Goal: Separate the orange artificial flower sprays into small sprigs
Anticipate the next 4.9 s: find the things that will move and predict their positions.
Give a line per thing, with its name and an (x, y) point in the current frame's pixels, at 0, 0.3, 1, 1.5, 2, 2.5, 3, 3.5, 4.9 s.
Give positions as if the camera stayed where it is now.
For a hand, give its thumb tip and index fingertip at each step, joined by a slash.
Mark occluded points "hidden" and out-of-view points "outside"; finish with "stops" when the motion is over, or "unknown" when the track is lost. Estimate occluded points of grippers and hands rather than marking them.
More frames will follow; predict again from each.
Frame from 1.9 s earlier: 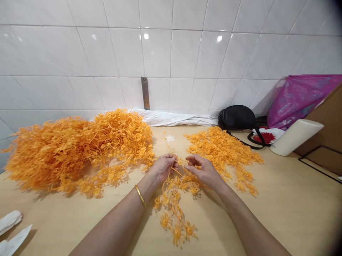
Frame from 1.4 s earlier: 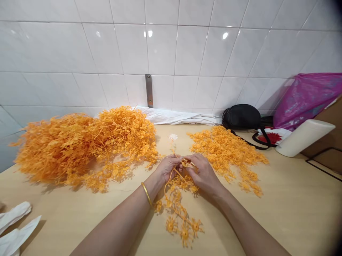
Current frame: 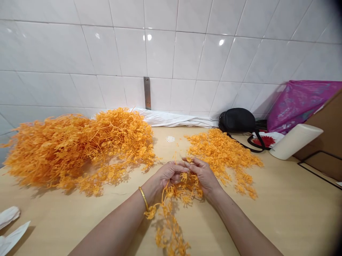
orange artificial flower spray: (172, 205) (172, 204) (172, 203) (172, 204) (175, 205) (182, 203) (182, 202) (183, 199) (193, 183)
left hand: (189, 171)/(189, 169) (190, 170)/(190, 168) (187, 175)/(183, 172) (194, 177)/(187, 181) (180, 160)/(180, 160) (179, 159)/(179, 158) (181, 161)/(179, 162) (174, 155)/(174, 157) (191, 161)/(192, 162)
right hand: (186, 163)/(185, 160) (187, 164)/(190, 164) (184, 166)/(185, 168) (189, 160)/(192, 165) (204, 154)/(204, 153) (183, 164)/(185, 168) (193, 173)/(187, 176) (204, 155)/(201, 154) (196, 161)/(192, 152)

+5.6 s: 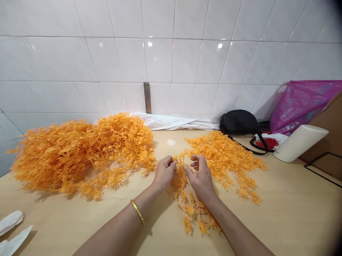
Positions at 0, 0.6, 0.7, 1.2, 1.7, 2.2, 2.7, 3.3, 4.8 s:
orange artificial flower spray: (188, 195) (193, 202) (194, 202) (194, 191) (178, 204) (183, 212) (182, 210) (184, 211) (179, 218)
left hand: (179, 162)/(177, 168) (172, 156)/(171, 158) (169, 154)/(167, 157) (173, 152)/(175, 161) (175, 154)/(180, 166) (185, 162)/(185, 176) (181, 159)/(182, 173) (182, 162)/(185, 171) (193, 177)/(186, 181)
right hand: (187, 167)/(190, 159) (188, 167)/(190, 170) (193, 163)/(195, 171) (194, 162)/(201, 154) (193, 164)/(195, 170) (201, 156)/(202, 165) (184, 163)/(186, 171) (211, 153)/(212, 155) (202, 154)/(202, 162)

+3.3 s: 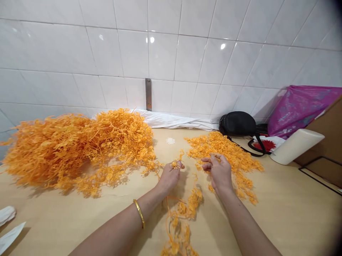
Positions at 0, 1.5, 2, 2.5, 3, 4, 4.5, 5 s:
orange artificial flower spray: (183, 209) (178, 216) (177, 219) (179, 219) (198, 218) (182, 222) (198, 215) (196, 222)
left hand: (182, 160)/(185, 169) (193, 176)/(185, 179) (193, 182)/(187, 182) (185, 166)/(178, 167) (191, 173)/(186, 175) (191, 178)/(189, 176) (184, 168)/(181, 167) (184, 171)/(180, 171)
right hand: (211, 153)/(212, 154) (202, 154)/(202, 161) (188, 161)/(187, 166) (209, 155)/(212, 151) (191, 167)/(195, 171) unknown

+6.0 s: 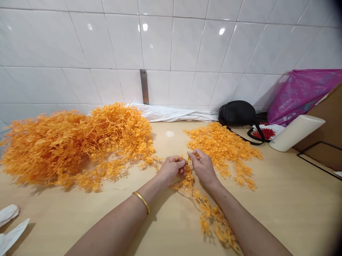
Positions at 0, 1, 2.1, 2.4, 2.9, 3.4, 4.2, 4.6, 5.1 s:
orange artificial flower spray: (203, 202) (201, 204) (203, 200) (202, 193) (202, 186) (202, 185) (177, 193) (185, 197) (176, 184)
left hand: (188, 160)/(185, 164) (183, 156)/(182, 161) (189, 169)/(188, 167) (186, 163)/(186, 161) (183, 159)/(181, 155) (190, 163)/(187, 163) (189, 159)/(184, 168) (192, 158)/(188, 166) (181, 153)/(182, 161)
right hand: (190, 153)/(192, 160) (209, 145)/(210, 145) (205, 146)/(207, 149) (194, 153)/(192, 152) (192, 154)/(196, 155) (195, 150)/(201, 153) (189, 155)/(190, 158) (195, 148)/(196, 152) (208, 148)/(207, 146)

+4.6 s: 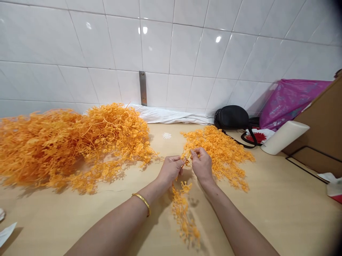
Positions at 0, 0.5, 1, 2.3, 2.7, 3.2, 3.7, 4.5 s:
orange artificial flower spray: (182, 198) (173, 185) (176, 185) (175, 189) (175, 180) (176, 183) (177, 185) (163, 181)
left hand: (188, 159)/(185, 167) (178, 154)/(179, 162) (178, 151)/(182, 166) (179, 160)/(180, 167) (182, 157)/(185, 157) (178, 154)/(175, 155) (179, 158)/(181, 160) (175, 146)/(174, 149)
right hand: (192, 150)/(192, 154) (204, 150)/(203, 148) (183, 157)/(180, 155) (187, 153)/(187, 156) (184, 162)/(179, 163) (180, 158)/(183, 164) (186, 165)/(181, 167) (207, 151)/(205, 154)

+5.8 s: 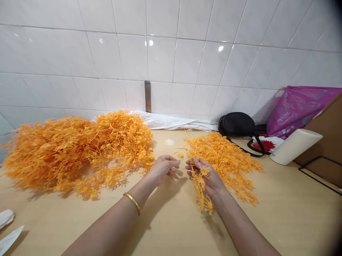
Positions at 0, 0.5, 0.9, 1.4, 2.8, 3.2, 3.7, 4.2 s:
orange artificial flower spray: (200, 183) (181, 180) (176, 158) (182, 168) (185, 180) (179, 180) (182, 181) (183, 176)
left hand: (181, 162)/(178, 162) (182, 160)/(181, 157) (168, 142)/(164, 140) (176, 154)/(173, 151) (181, 163)/(180, 161) (175, 160)/(174, 159) (188, 172)/(184, 172) (184, 171)/(182, 168)
right hand: (192, 160)/(191, 161) (193, 159)/(191, 156) (179, 171)/(176, 160) (191, 150)/(190, 146) (202, 151)/(204, 155) (184, 164)/(184, 165) (184, 163)/(186, 169) (200, 155)/(202, 156)

